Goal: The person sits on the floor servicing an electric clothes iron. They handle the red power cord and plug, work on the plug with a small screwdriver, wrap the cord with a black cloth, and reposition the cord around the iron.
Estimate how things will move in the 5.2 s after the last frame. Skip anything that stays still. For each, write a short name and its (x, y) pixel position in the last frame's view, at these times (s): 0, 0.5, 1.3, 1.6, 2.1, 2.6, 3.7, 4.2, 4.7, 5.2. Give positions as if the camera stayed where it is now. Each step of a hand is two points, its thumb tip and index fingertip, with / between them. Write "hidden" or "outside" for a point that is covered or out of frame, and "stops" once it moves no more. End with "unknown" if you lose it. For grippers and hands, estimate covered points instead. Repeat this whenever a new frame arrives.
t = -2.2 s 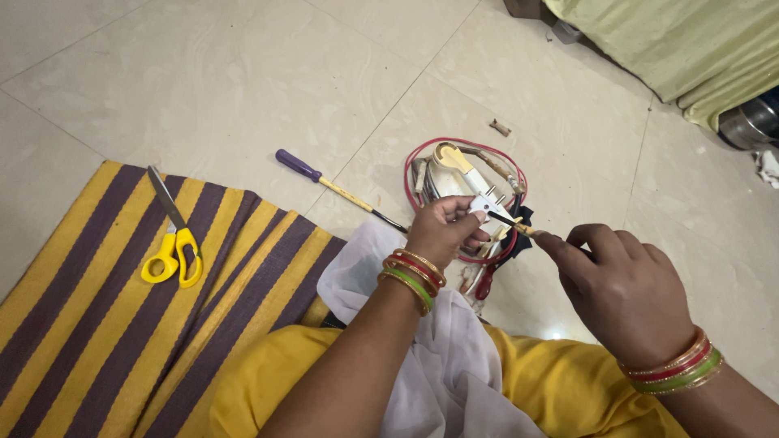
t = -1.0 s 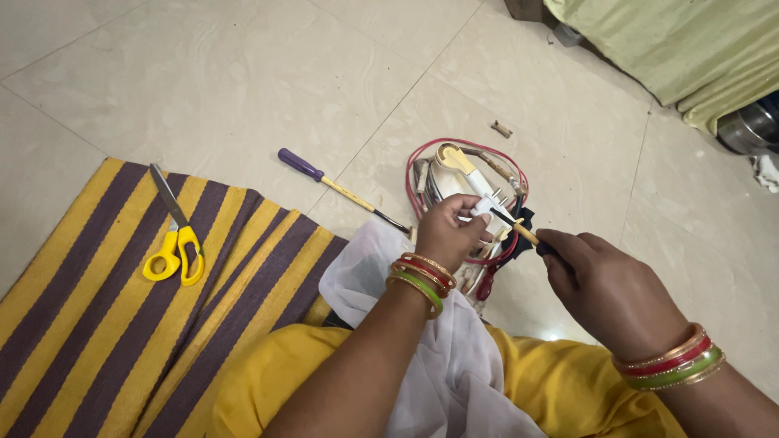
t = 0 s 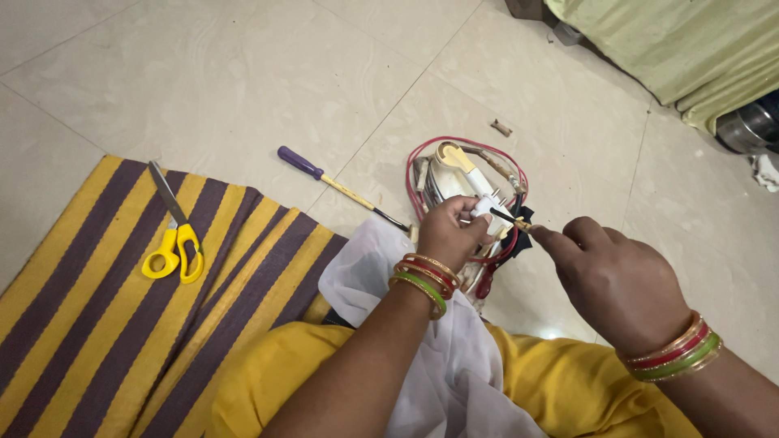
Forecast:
small dark-handled screwdriver: (529, 229) (530, 232) (532, 222) (534, 227) (522, 231) (504, 233) (515, 242) (539, 242) (576, 228) (548, 245)
left hand: (489, 217)/(487, 205) (487, 217)/(484, 205) (486, 214)/(484, 202) (485, 210)/(482, 200) (488, 213)/(485, 202) (488, 218)/(485, 204) (490, 226)/(487, 215) (492, 223)/(492, 211) (482, 217)/(485, 207) (472, 221)/(475, 213)
right hand: (560, 257)/(539, 234) (547, 258)/(536, 231) (563, 254)/(531, 228) (553, 248)/(543, 229) (551, 251)/(538, 232) (549, 257)/(530, 231) (542, 248)/(538, 238) (560, 243)/(546, 240) (580, 245)/(569, 233) (543, 263)/(544, 244)

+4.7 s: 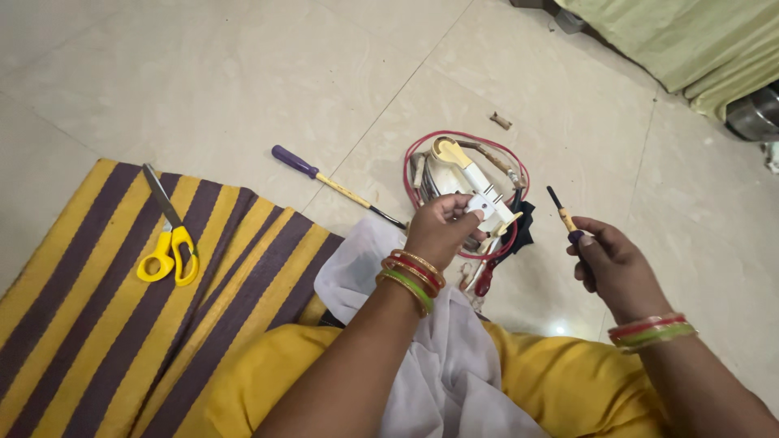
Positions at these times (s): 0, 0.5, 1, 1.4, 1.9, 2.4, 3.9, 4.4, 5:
white two-pin plug: (481, 207) (475, 210) (470, 211) (465, 215) (473, 227) (478, 223) (487, 225) (481, 226) (466, 209)
small dark-handled screwdriver: (570, 225) (547, 242) (528, 262) (526, 275) (535, 274) stops
black cloth: (521, 230) (521, 230) (521, 230) (521, 230) (524, 221) (545, 195) (520, 241) (529, 205) (510, 207)
left hand: (481, 212)/(484, 203) (471, 217)/(474, 209) (471, 216)/(472, 209) (463, 217)/(465, 213) (463, 218)/(470, 221) (466, 222)/(469, 216) (486, 233)/(486, 218) (473, 226)/(484, 223) (463, 222)/(463, 200)
right hand: (582, 239)/(571, 228) (546, 258)/(548, 238) (515, 274)/(525, 238) (503, 280)/(516, 237) (505, 251)/(507, 230) (556, 206)/(555, 201) (523, 213)/(516, 214) (494, 233)/(507, 216) (486, 225)/(486, 219)

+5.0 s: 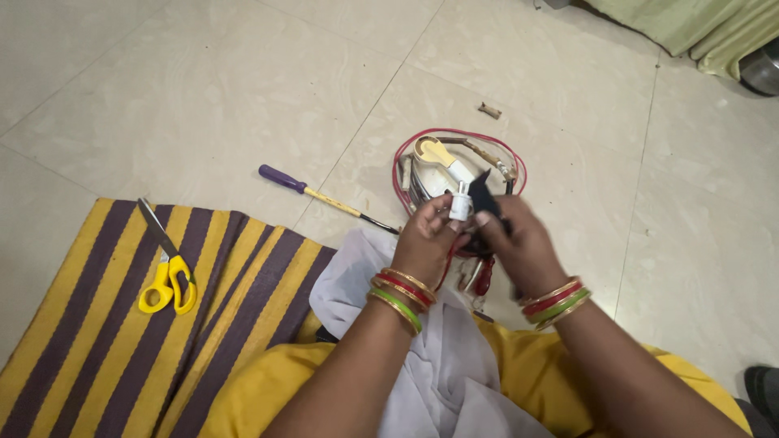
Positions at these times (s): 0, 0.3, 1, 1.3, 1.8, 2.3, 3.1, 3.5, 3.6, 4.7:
white two-pin plug: (460, 206) (450, 204) (439, 206) (454, 213) (462, 219) (454, 214) (359, 159) (377, 171) (366, 168) (351, 184)
red power cord: (460, 130) (460, 130) (463, 245) (453, 268) (483, 265) (467, 266) (418, 200) (427, 235) (422, 242) (426, 230)
black cloth: (484, 207) (469, 235) (491, 226) (477, 237) (488, 201) (456, 266) (440, 249) (429, 265) (427, 269) (433, 218)
left hand: (458, 219)/(457, 197) (450, 217)/(448, 187) (437, 203)/(431, 194) (450, 209)/(450, 206) (455, 213)/(449, 216) (448, 208)/(441, 208) (343, 154)/(337, 152) (384, 170)/(395, 155) (371, 163)/(384, 150) (372, 172)/(383, 179)
right hand: (481, 220)/(481, 214) (456, 242)/(464, 213) (505, 194)/(498, 204) (458, 224)/(468, 209) (516, 188)/(496, 187) (458, 235)/(456, 239) (458, 232)/(460, 241) (433, 265)/(427, 245) (430, 262)/(428, 251) (439, 240)/(436, 230)

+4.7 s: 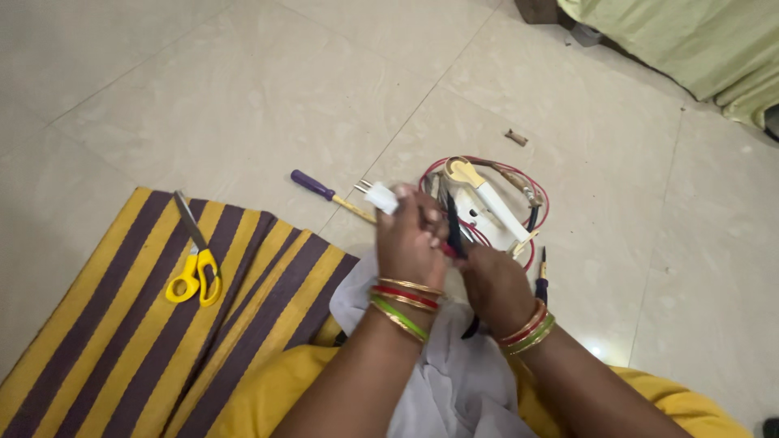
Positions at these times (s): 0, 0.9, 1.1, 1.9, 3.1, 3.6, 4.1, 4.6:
white two-pin plug: (381, 197) (372, 182) (415, 195) (422, 196) (445, 209) (418, 197) (407, 175) (373, 164)
red power cord: (448, 248) (429, 243) (452, 264) (460, 264) (472, 235) (448, 237) (455, 230) (446, 223)
black cloth: (455, 237) (498, 269) (498, 258) (478, 214) (479, 261) (466, 275) (472, 260) (479, 258)
left hand: (403, 187)/(412, 195) (376, 174)/(405, 176) (442, 191)/(441, 189) (463, 203)/(463, 193) (461, 207)/(485, 188) (430, 195)/(452, 179) (441, 200)/(463, 210) (418, 185)/(433, 189)
right hand: (460, 260)/(458, 249) (520, 247)/(510, 230) (533, 238)/(511, 227) (479, 250)/(478, 220) (478, 235)/(476, 242) (461, 256)/(462, 258) (473, 255)/(468, 244) (476, 251)/(475, 239)

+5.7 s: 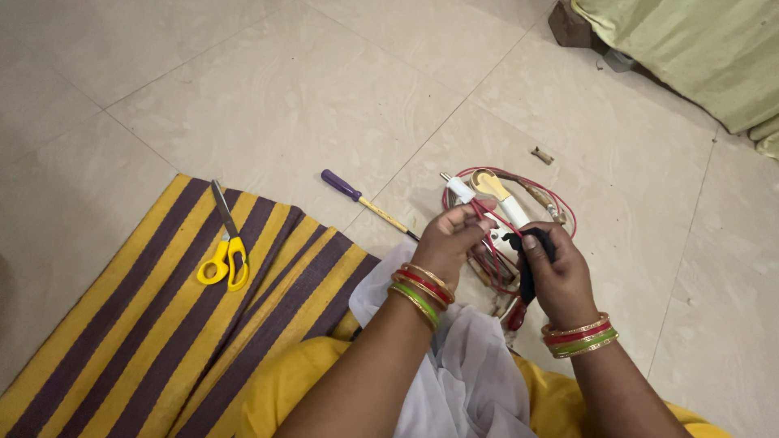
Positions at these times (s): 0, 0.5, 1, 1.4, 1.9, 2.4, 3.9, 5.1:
white two-pin plug: (460, 189) (460, 195) (457, 194) (457, 191) (458, 183) (452, 186) (441, 188) (304, 119)
red power cord: (498, 221) (496, 229) (499, 228) (496, 225) (488, 225) (494, 229) (483, 246) (441, 226)
black cloth: (529, 255) (529, 257) (531, 255) (530, 255) (524, 258) (519, 257) (551, 247) (474, 256)
left hand: (487, 221)/(494, 207) (487, 222)/(488, 212) (491, 220)/(489, 215) (500, 229)/(494, 208) (506, 235)/(492, 203) (491, 220)/(486, 201) (463, 205)/(470, 205) (322, 148)/(343, 154)
right hand: (528, 238)/(523, 234) (516, 242)/(513, 235) (521, 241)/(515, 235) (518, 242)/(516, 241) (511, 246)/(509, 239) (510, 247)/(508, 240) (553, 232)/(543, 224) (474, 201)/(450, 221)

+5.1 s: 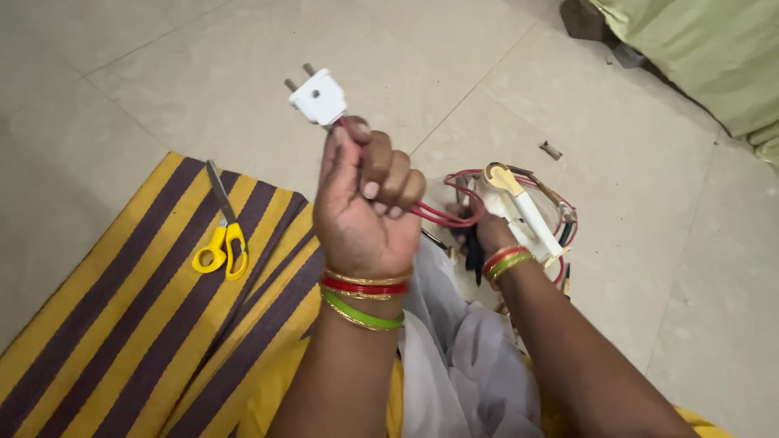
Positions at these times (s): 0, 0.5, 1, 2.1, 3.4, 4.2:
white two-pin plug: (318, 97) (416, 125) (477, 176) (370, 122) (426, 159) (517, 205)
red power cord: (447, 218) (516, 217) (489, 209) (464, 212) (482, 213) (534, 225)
black cloth: (472, 248) (556, 136) (512, 301) (541, 306) (575, 311) (547, 272)
left hand: (335, 131)/(359, 139) (421, 151)/(438, 166) (470, 180)/(481, 203) (388, 143)/(407, 153) (442, 171)/(457, 169) (519, 227)/(531, 208)
right hand: (475, 193)/(449, 212) (555, 115)/(579, 83) (498, 303)/(492, 282) (534, 257)/(523, 257) (574, 239)/(557, 231) (525, 255)/(555, 222)

